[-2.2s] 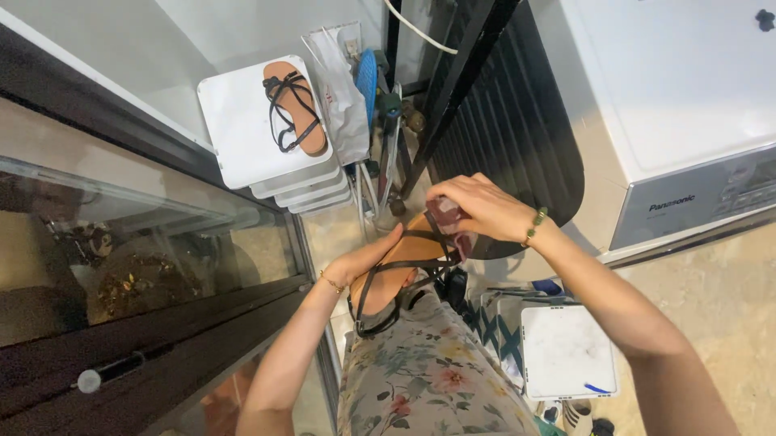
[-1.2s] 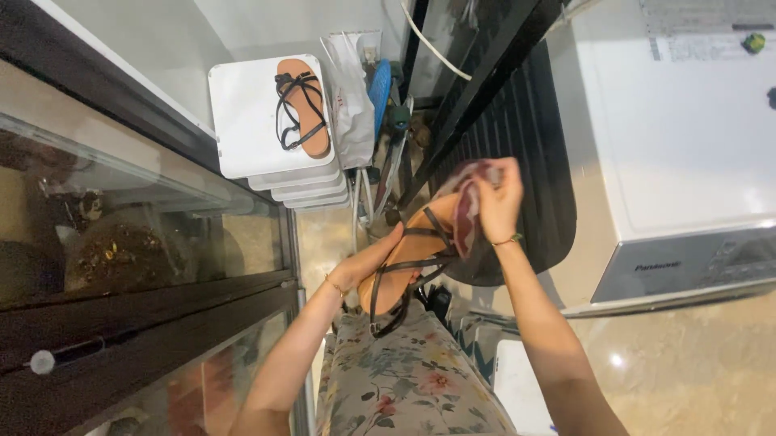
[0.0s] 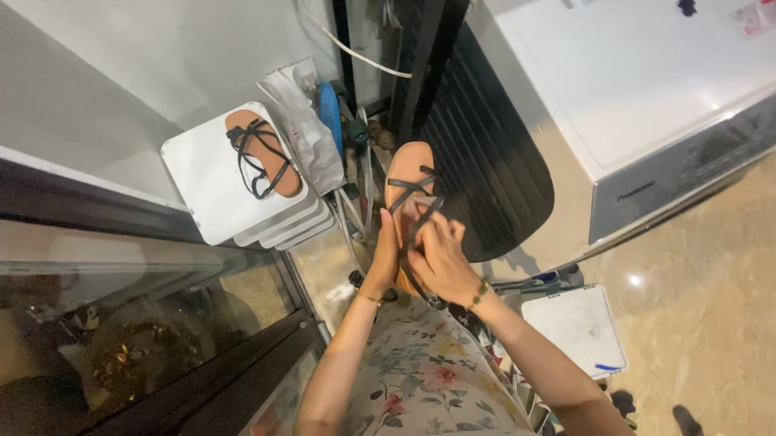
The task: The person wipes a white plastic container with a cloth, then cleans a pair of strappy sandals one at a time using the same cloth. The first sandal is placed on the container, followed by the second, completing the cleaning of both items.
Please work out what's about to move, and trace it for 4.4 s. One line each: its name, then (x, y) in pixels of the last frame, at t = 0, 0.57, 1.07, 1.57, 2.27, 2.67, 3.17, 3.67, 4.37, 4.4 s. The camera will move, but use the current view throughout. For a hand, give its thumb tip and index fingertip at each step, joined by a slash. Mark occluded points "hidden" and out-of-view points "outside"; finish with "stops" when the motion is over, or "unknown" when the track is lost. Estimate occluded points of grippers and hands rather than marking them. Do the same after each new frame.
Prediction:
maroon and beige patterned cloth: (418, 218) (424, 221) (435, 238) (419, 234) (420, 204) (419, 200) (428, 205) (413, 197) stops
right hand: (412, 250)/(420, 246) (412, 246)/(415, 250) (452, 215)/(445, 219) (414, 255)/(426, 255) (421, 236)/(418, 226) (418, 230)/(409, 192) (427, 226)/(425, 222) (417, 216)/(407, 188) (421, 208)/(410, 187) (419, 210)/(407, 188)

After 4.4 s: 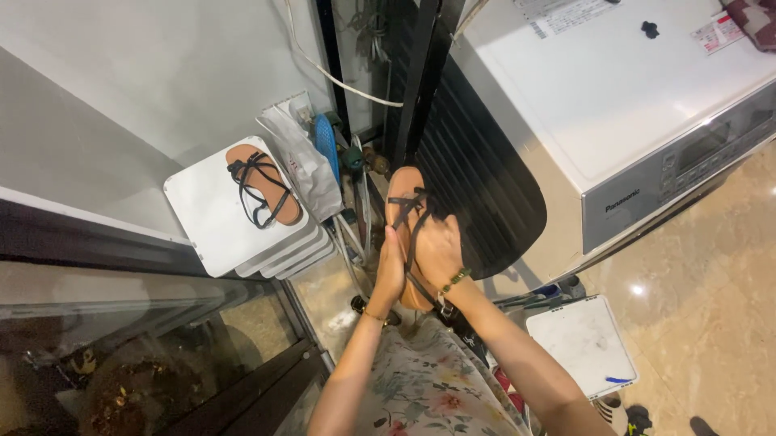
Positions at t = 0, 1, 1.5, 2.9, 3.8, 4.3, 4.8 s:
tan sandal with black straps: (407, 233) (399, 223) (390, 220) (381, 202) (391, 209) stops
left hand: (389, 215)/(407, 210) (376, 217)/(390, 208) (369, 211)/(384, 203) (359, 193)/(379, 189) (370, 209)/(390, 206) (379, 221)/(389, 217) (384, 223)/(396, 214)
right hand: (421, 228)/(409, 208) (410, 245)/(404, 236) (406, 235)/(402, 220) (400, 244)/(379, 229) (400, 245)/(391, 237) (406, 223)/(404, 216) (406, 217)/(409, 206)

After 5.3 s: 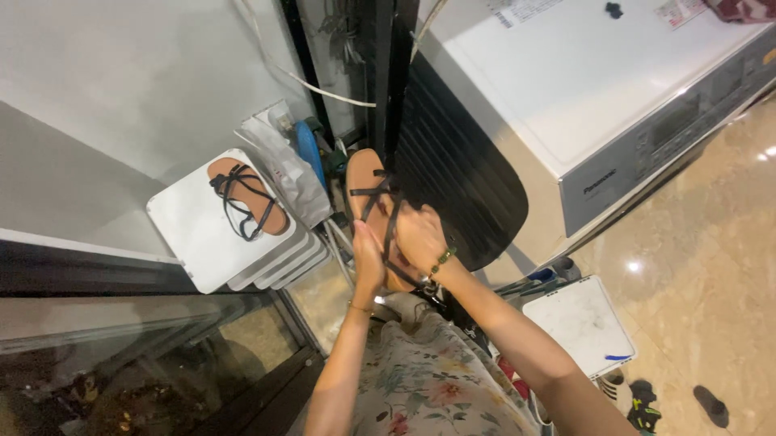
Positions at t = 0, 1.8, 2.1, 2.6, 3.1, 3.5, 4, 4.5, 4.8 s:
tan sandal with black straps: (377, 217) (401, 219) (391, 222) (377, 225) (370, 225) (370, 222) (386, 232) (398, 231) (397, 228)
maroon and beige patterned cloth: (399, 208) (410, 192) (402, 218) (440, 232) (401, 212) (417, 216) (417, 221) (416, 212) (416, 206)
left hand: (356, 218)/(382, 243) (377, 213)/(400, 204) (366, 218)/(385, 212) (350, 205)/(375, 216) (348, 205)/(379, 215) (335, 207)/(372, 214) (355, 207)/(391, 225) (369, 210)/(397, 205) (370, 207)/(389, 203)
right hand: (394, 226)/(390, 211) (408, 209)/(405, 204) (399, 243)/(384, 227) (453, 213)/(448, 198) (438, 215)/(436, 201) (444, 223)/(441, 220) (423, 226)/(418, 214) (420, 231)/(421, 229) (424, 228)/(414, 215)

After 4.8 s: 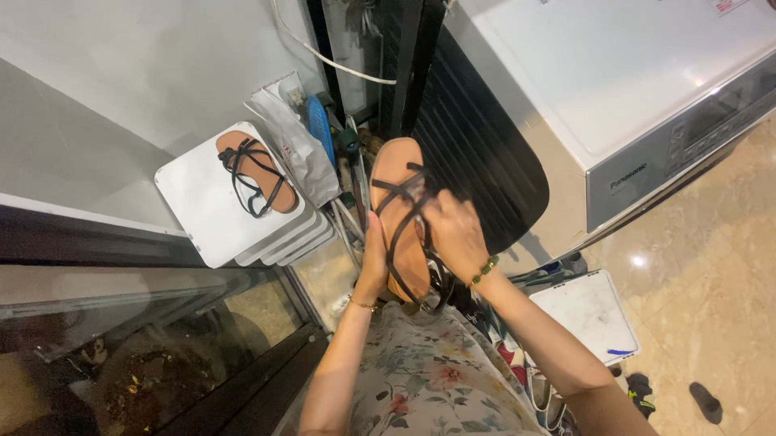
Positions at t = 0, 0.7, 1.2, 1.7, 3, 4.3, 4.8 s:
tan sandal with black straps: (400, 218) (396, 219) (391, 216) (392, 215) (383, 213) (407, 219) (399, 216)
maroon and beige patterned cloth: (420, 196) (396, 210) (405, 194) (404, 167) (391, 202) (400, 192) (389, 207)
left hand: (374, 195)/(393, 193) (373, 192)/(386, 191) (370, 200)/(371, 197) (374, 201)/(383, 198) (357, 192)/(375, 190) (391, 201)/(408, 198) (377, 205)/(395, 201)
right hand: (428, 219)/(418, 205) (419, 226)/(414, 228) (408, 226)/(408, 223) (418, 204)/(408, 174) (413, 223)/(406, 218) (415, 212)/(413, 217) (411, 228)/(410, 235)

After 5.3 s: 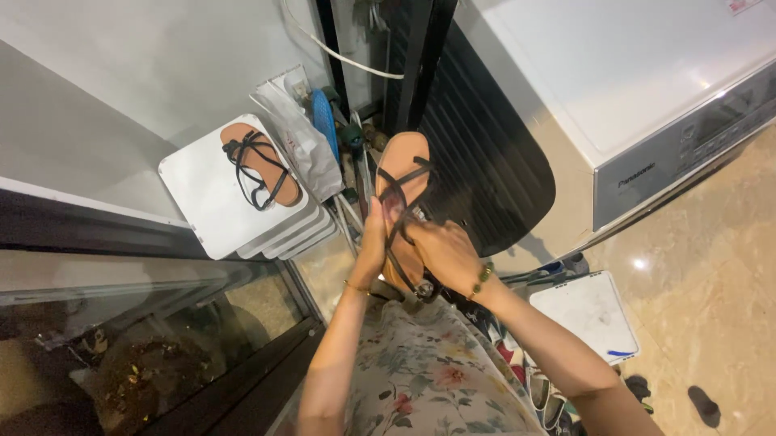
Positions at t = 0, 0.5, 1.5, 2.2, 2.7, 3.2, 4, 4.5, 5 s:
tan sandal with black straps: (401, 208) (399, 207) (398, 209) (398, 210) (396, 204) (399, 213) (405, 219) (396, 219) (408, 244)
maroon and beige patterned cloth: (395, 208) (415, 219) (406, 189) (415, 192) (411, 186) (429, 213) (425, 218) (443, 239) (409, 182)
left hand: (377, 182)/(394, 187) (375, 179)/(391, 184) (378, 188)/(378, 185) (377, 184)/(386, 187) (370, 191)/(385, 186) (369, 197)/(389, 190) (384, 192)/(401, 193) (373, 192)/(389, 200) (393, 212)/(415, 213)
right hand: (415, 242)/(405, 239) (423, 229)/(416, 226) (428, 216)/(422, 215) (432, 214)/(421, 204) (426, 219)/(418, 207) (429, 207)/(424, 207) (409, 231)/(421, 243) (459, 222)/(435, 210) (409, 181)/(408, 171)

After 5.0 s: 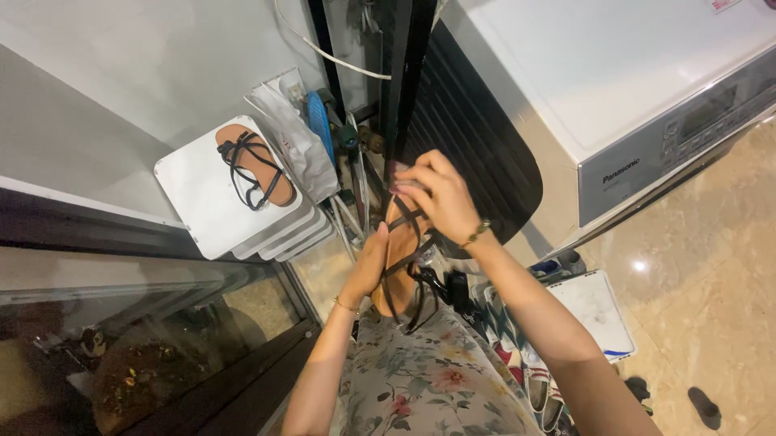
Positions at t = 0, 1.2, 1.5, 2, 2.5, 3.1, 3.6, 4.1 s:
tan sandal with black straps: (404, 246) (384, 216) (388, 213) (393, 206) (364, 188) (375, 194) (364, 181) (367, 203)
maroon and beige patterned cloth: (405, 184) (433, 222) (428, 218) (402, 195) (428, 225) (391, 212) (394, 290) (507, 210)
left hand: (388, 215)/(411, 215) (356, 196)/(370, 193) (362, 197)/(368, 190) (369, 187)/(389, 182) (333, 178)/(383, 184) (355, 175)/(363, 168) (327, 169)/(379, 177) (332, 197)/(366, 198)
right hand: (405, 183)/(404, 172) (456, 206)/(461, 202) (427, 219)/(432, 207) (404, 198)/(398, 188) (424, 217)/(421, 206) (384, 214)/(382, 208) (389, 270)/(379, 263) (563, 174)/(575, 160)

